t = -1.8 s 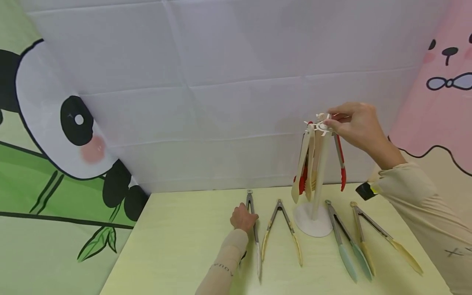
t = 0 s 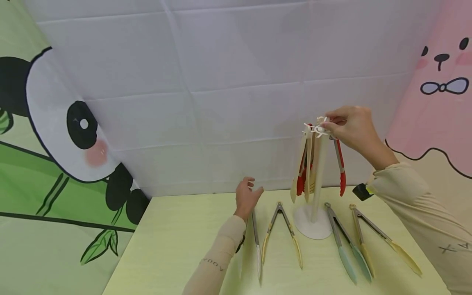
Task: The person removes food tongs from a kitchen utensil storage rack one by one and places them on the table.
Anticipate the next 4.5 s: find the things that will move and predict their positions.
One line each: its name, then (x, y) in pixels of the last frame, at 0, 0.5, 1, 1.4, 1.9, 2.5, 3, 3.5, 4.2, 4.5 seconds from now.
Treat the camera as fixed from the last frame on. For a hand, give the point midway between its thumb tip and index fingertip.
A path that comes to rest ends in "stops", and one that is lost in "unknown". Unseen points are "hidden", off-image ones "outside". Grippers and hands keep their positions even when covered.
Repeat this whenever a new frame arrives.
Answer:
left hand: (253, 183) (262, 174) (270, 169) (276, 166) (285, 162) (293, 158) (300, 159) (300, 158) (293, 157) (291, 158)

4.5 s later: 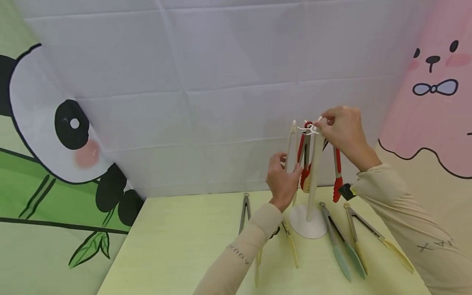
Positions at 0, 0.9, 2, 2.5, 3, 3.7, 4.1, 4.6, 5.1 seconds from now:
cream plastic tongs: (292, 161) (279, 169) (263, 179) (254, 184) (245, 189) (232, 197) (228, 202) (224, 208) (224, 218)
left hand: (286, 159) (273, 167) (258, 178) (250, 181) (241, 185) (228, 192) (223, 195) (219, 199) (219, 208)

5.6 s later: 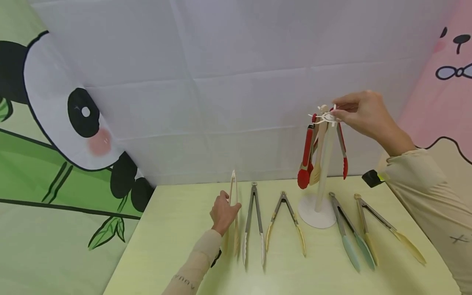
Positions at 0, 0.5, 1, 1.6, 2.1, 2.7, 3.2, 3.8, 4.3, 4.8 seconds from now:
left hand: (228, 200) (229, 202) (229, 204) (228, 206) (224, 209) (230, 208) (229, 210) (231, 210) (231, 210) (237, 194)

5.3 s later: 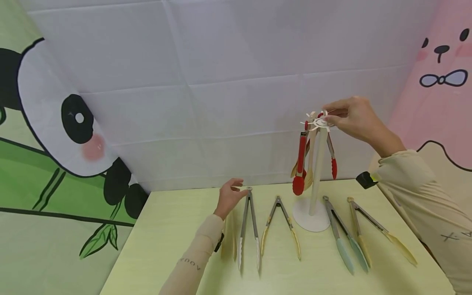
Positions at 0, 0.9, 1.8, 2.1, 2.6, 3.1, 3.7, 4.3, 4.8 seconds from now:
red silicone and steel tongs: (302, 159) (302, 159) (302, 159) (301, 161) (302, 162) (302, 163) (299, 162) (292, 162) (281, 166)
left hand: (240, 185) (263, 172) (285, 165) (290, 165) (296, 167) (298, 168) (294, 167) (286, 168) (276, 171)

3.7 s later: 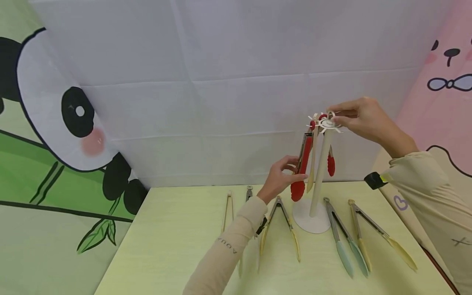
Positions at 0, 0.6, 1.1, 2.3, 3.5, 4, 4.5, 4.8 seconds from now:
red silicone and steel tongs: (303, 163) (296, 163) (286, 167) (259, 179) (233, 191) (221, 200) (215, 208) (211, 212)
left hand: (297, 167) (289, 168) (279, 172) (253, 180) (228, 189) (217, 197) (212, 204) (208, 209)

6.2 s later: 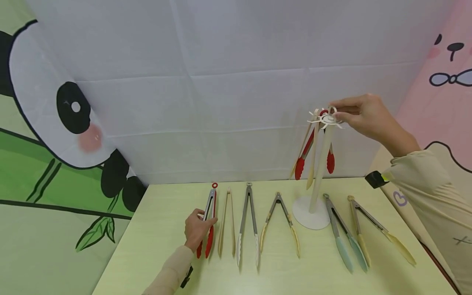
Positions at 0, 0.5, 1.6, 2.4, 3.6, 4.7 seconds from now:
left hand: (205, 216) (207, 217) (209, 218) (214, 205) (240, 171) (272, 154)

